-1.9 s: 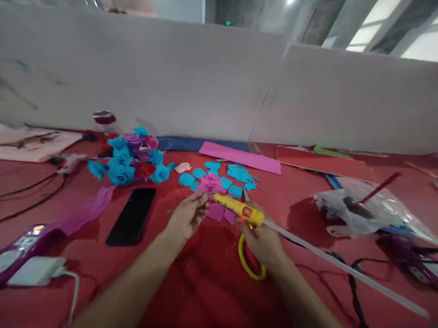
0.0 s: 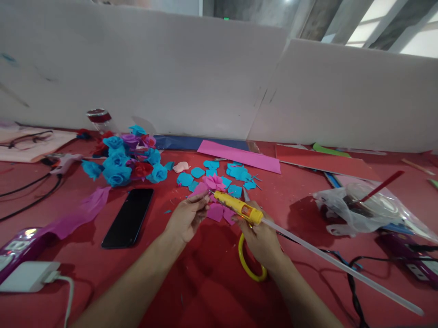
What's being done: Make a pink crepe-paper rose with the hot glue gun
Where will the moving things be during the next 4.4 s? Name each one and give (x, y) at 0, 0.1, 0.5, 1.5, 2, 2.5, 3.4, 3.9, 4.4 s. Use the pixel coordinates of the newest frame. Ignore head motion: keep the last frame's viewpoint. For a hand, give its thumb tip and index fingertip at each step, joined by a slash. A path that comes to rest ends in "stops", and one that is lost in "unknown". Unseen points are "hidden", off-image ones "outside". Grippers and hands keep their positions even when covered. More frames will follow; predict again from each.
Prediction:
yellow hot glue gun: (244, 210) (245, 210) (246, 211) (277, 217) (291, 218) stops
pink crepe-paper rose: (211, 186) (211, 186) (211, 185) (208, 178) (212, 184) (211, 184) (210, 186) (209, 187) (206, 201)
right hand: (237, 215)/(235, 214) (237, 215)/(236, 214) (238, 214)/(237, 211) (266, 214)/(267, 211) (212, 196)/(211, 195) (213, 198)/(211, 199) (215, 202)/(209, 202) (214, 201)/(210, 200) (220, 205)/(210, 206)

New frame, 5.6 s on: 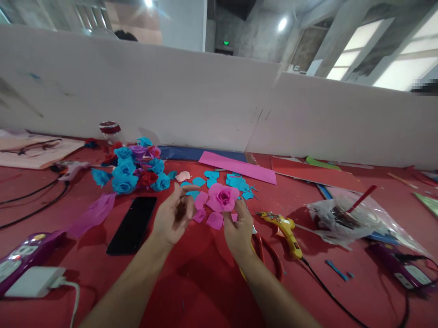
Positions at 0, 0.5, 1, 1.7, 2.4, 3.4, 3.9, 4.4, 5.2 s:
pink crepe-paper rose: (222, 198) (215, 194) (210, 196) (213, 195) (212, 196) (227, 187) (214, 195) (202, 198) (200, 201)
left hand: (180, 184)/(195, 190) (211, 205)/(210, 203) (215, 207)/(213, 201) (210, 204)/(210, 203) (215, 210)/(213, 200) (208, 204)/(209, 199) (212, 209)/(212, 204) (209, 207)/(205, 203) (211, 209)/(206, 208)
right hand: (227, 209)/(222, 207) (218, 208)/(215, 210) (214, 212)/(211, 213) (216, 209)/(212, 211) (216, 211)/(212, 208) (224, 201)/(224, 203) (214, 208)/(211, 209) (207, 215)/(205, 215) (209, 215)/(207, 218)

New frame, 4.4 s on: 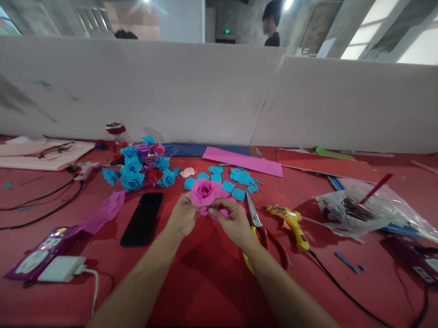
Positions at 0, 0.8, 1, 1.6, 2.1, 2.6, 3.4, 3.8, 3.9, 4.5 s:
pink crepe-paper rose: (205, 192) (203, 195) (202, 198) (208, 194) (189, 181) (210, 194) (210, 200) (204, 191) (197, 189) (183, 169)
left hand: (212, 201)/(208, 197) (213, 202)/(208, 201) (210, 203)/(202, 192) (209, 203)/(207, 201) (195, 188)/(193, 185) (213, 201)/(211, 198) (211, 203)/(207, 204) (205, 195)/(202, 189) (200, 192)/(198, 187) (187, 182)/(184, 183)
right hand: (210, 209)/(208, 209) (212, 209)/(211, 212) (213, 209)/(210, 212) (215, 205)/(211, 208) (217, 202)/(216, 203) (218, 204)/(212, 204) (221, 206)/(213, 202) (219, 202)/(218, 201) (218, 203)/(219, 212) (218, 276)/(213, 279)

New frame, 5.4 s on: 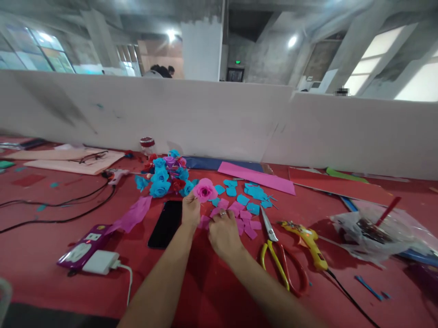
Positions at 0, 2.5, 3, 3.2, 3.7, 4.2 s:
yellow hot glue gun: (309, 238) (309, 238) (308, 236) (307, 235) (318, 235) (293, 249)
pink crepe-paper rose: hidden hidden (221, 187) (221, 187) (220, 199) (230, 206)
right hand: (212, 229)/(211, 229) (236, 229)/(230, 223) (307, 241)/(313, 240) (308, 243)/(311, 243) (313, 247)/(317, 245) (282, 261)/(286, 264)

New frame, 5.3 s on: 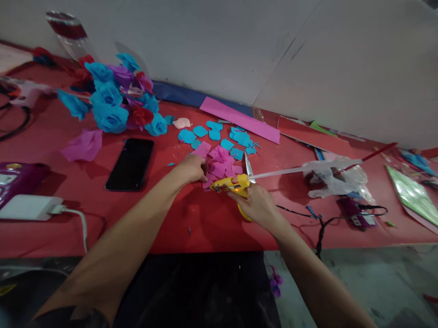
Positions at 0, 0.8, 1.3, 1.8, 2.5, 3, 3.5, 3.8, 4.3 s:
yellow hot glue gun: (236, 184) (241, 182) (245, 181) (241, 183) (240, 183) (243, 182) (254, 180) (287, 173) (283, 186)
pink crepe-paper rose: (218, 164) (219, 163) (220, 163) (220, 163) (219, 163) (220, 163) (220, 163) (219, 161) (220, 153)
left hand: (205, 181)/(206, 176) (205, 183)/(206, 176) (205, 182)/(205, 176) (204, 182)/(205, 177) (205, 182)/(204, 177) (205, 182)/(205, 176) (205, 181)/(205, 177) (207, 181)/(207, 176) (209, 166)/(208, 166)
right hand: (229, 191)/(238, 191) (235, 189)/(242, 191) (241, 188)/(250, 189) (240, 191)/(246, 193) (236, 190)/(243, 191) (242, 189)/(249, 191) (249, 187)/(252, 188) (273, 181)/(278, 183) (284, 190)/(289, 188)

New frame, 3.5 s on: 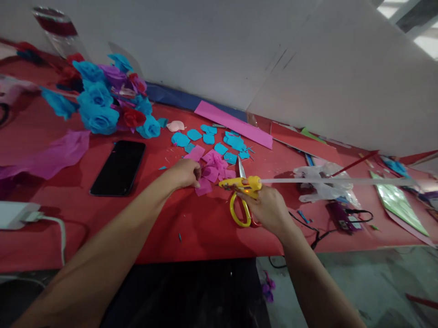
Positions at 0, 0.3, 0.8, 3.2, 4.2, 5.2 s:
yellow hot glue gun: (246, 185) (278, 178) (274, 191) (285, 191) stops
pink crepe-paper rose: (213, 167) (213, 165) (213, 158) (212, 148) (214, 149) (211, 148)
left hand: (197, 185)/(198, 181) (200, 185)/(200, 180) (202, 171)/(201, 170) (216, 157)/(210, 154) (216, 161)/(211, 156) (219, 160)/(212, 159)
right hand: (242, 192)/(245, 193) (265, 186)/(270, 188) (276, 194)/(281, 193) (231, 152)/(232, 155) (227, 156)/(225, 163) unknown

